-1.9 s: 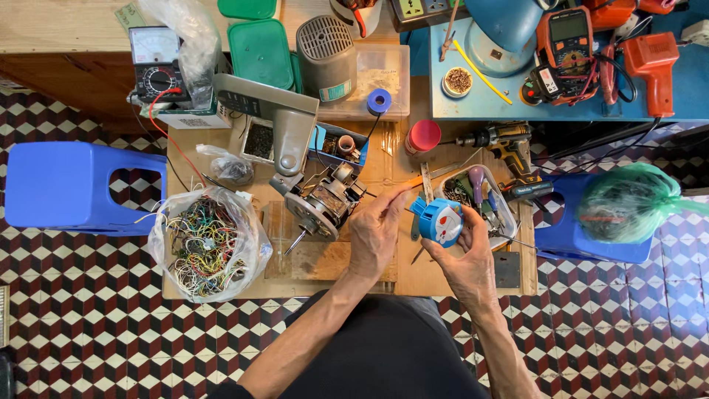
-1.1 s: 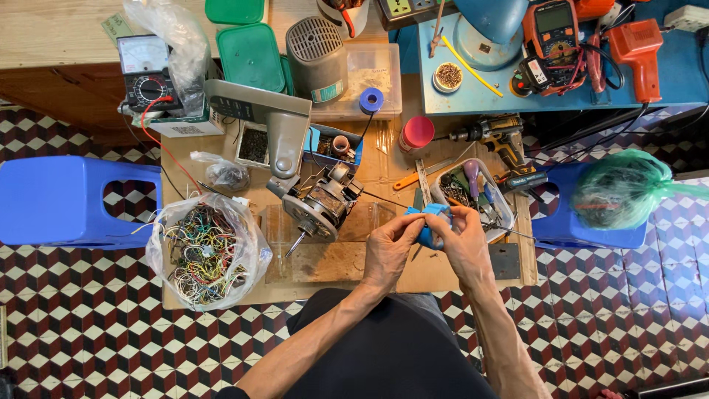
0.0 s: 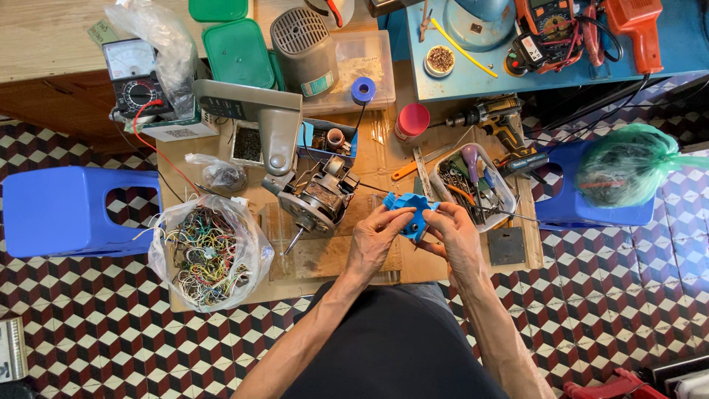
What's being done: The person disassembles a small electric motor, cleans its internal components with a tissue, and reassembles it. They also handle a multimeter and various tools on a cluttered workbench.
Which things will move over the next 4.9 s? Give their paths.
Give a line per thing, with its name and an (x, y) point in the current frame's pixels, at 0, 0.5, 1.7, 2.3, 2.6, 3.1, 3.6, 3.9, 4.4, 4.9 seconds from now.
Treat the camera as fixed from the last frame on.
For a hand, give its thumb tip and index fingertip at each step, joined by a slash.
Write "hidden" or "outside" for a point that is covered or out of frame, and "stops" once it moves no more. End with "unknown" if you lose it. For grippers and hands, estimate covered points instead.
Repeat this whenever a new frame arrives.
round blue plastic case with cartoon cat face: (411, 214) (402, 219) (410, 215) (472, 82) (474, 72) (463, 65) stops
fan motor with metal shaft: (317, 199) (317, 199) (317, 199) (317, 199) (317, 199) (317, 199) (305, 185) stops
left hand: (406, 220)/(411, 211) (377, 209)/(396, 208) (394, 203)/(397, 195) (351, 215)/(339, 212) (342, 234)/(333, 225) (310, 248)/(305, 241) (279, 235)/(267, 231) (282, 233)/(279, 240) (283, 229)/(285, 237) (273, 227)/(277, 238)
right hand: (429, 214)/(437, 204) (425, 218)/(430, 207) (423, 214)/(421, 204) (481, 82)/(472, 85) (473, 73)/(472, 85) (433, 139)/(434, 139) (451, 190)/(451, 189) (457, 208)/(456, 207) (449, 211)/(447, 210) (447, 207)/(446, 206)

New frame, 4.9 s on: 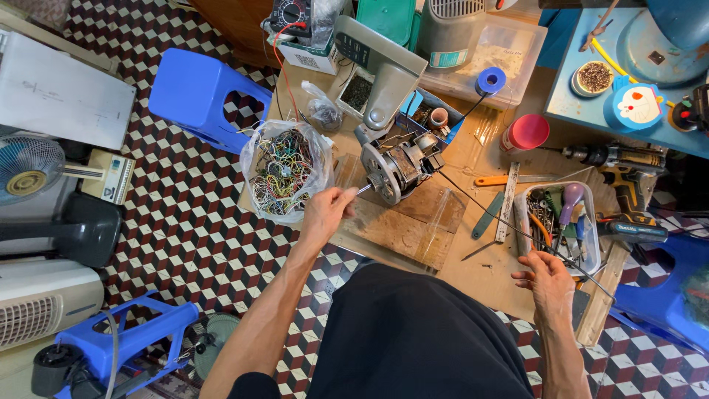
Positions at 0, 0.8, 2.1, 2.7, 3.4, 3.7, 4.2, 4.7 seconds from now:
left hand: (353, 191)/(351, 202) (359, 194)/(353, 206) (362, 196)/(355, 200) (364, 199)/(355, 197) stops
right hand: (533, 254)/(531, 252) (530, 254)/(528, 254) (519, 254)/(517, 254) (520, 256)/(519, 255) (520, 264)/(519, 265) stops

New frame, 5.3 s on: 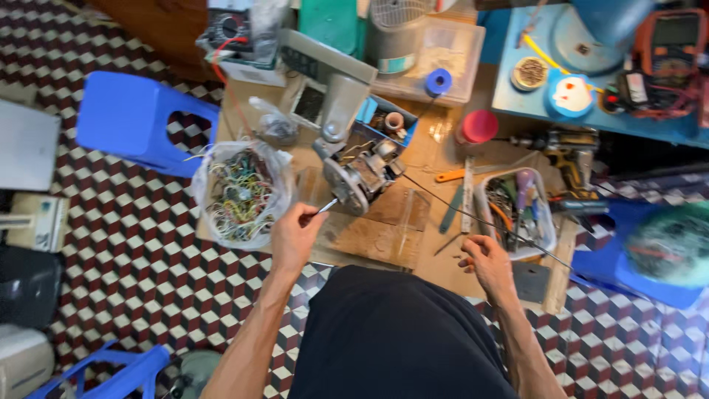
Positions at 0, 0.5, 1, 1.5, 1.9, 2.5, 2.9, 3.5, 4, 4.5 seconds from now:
fan motor with metal shaft: (361, 178) (362, 182) (353, 179) (353, 181) (352, 177) (348, 169) stops
black power cord with white plug: (471, 216) (471, 216) (465, 220) (463, 225) (456, 222) (459, 210) (449, 220) stops
left hand: (325, 213)/(316, 211) (326, 216)/(317, 209) (317, 204)/(311, 202) (315, 209)/(307, 202) (308, 214)/(298, 210) (305, 201)/(306, 210) (307, 203)/(302, 208) (298, 200)/(304, 221) (306, 204)/(301, 198) (310, 204)/(302, 198)
right hand: (469, 243)/(467, 241) (514, 260)/(510, 258) (547, 239)/(538, 239) (558, 251)/(554, 249) (528, 250)/(533, 241) (522, 248)/(523, 243) (496, 248)/(494, 242) stops

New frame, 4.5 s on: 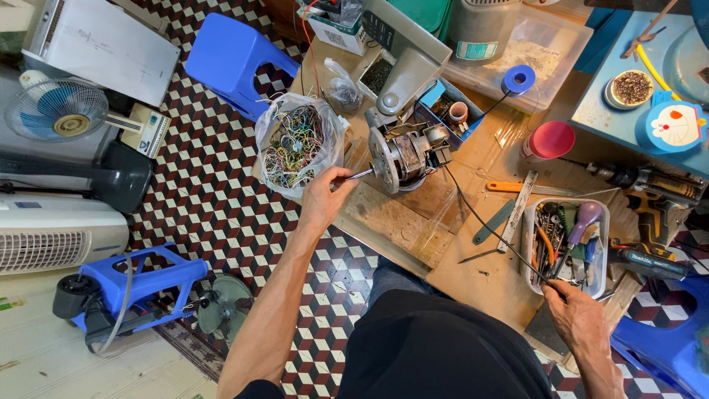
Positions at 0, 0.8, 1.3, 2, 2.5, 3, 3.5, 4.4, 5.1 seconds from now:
black power cord with white plug: (503, 239) (502, 239) (503, 238) (537, 270) (564, 342) outside outside outside outside
left hand: (355, 181)/(350, 174) (350, 178)/(350, 182) (339, 168)/(352, 203) (521, 303)/(539, 280) (529, 332)/(513, 310) (483, 275)/(487, 274) (482, 244)/(499, 233) outside outside
right hand: (546, 288)/(548, 283) (547, 287)/(548, 282) (547, 287)/(548, 281) (566, 307)/(570, 299) outside outside unknown

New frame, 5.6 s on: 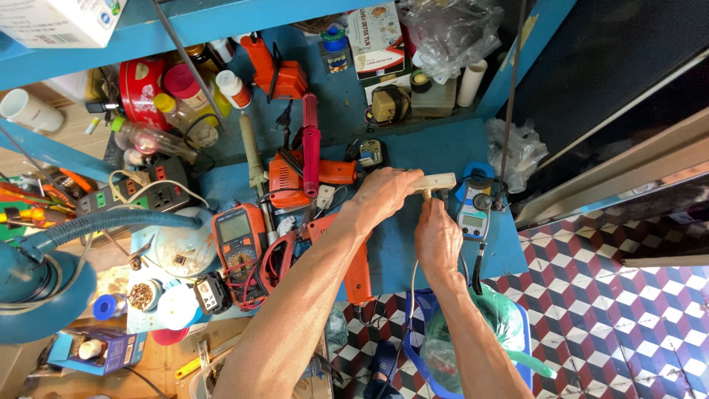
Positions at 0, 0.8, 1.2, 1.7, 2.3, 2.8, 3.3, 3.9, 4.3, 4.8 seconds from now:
black power cord with white plug: (412, 290) (206, 385) outside stops
left hand: (413, 190)/(419, 176) (281, 384)/(282, 364) outside outside outside outside outside outside outside outside
right hand: (424, 205)/(430, 210) (389, 272)/(399, 254) outside/(250, 375) outside outside outside outside outside outside outside

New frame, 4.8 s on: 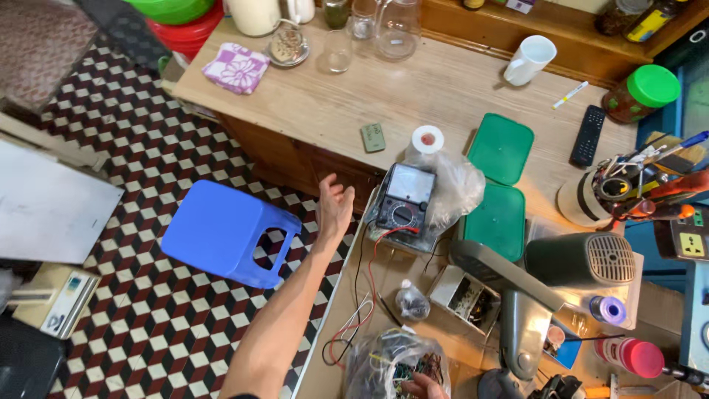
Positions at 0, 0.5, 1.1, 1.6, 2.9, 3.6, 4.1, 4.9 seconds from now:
small pale green remote control: (372, 137) (379, 140) outside outside outside outside outside outside
left hand: (354, 183)/(332, 168) (394, 147)/(363, 112) outside/(456, 342) outside/(385, 392) outside/(295, 396) outside/(313, 391) outside (286, 388)/(279, 373)

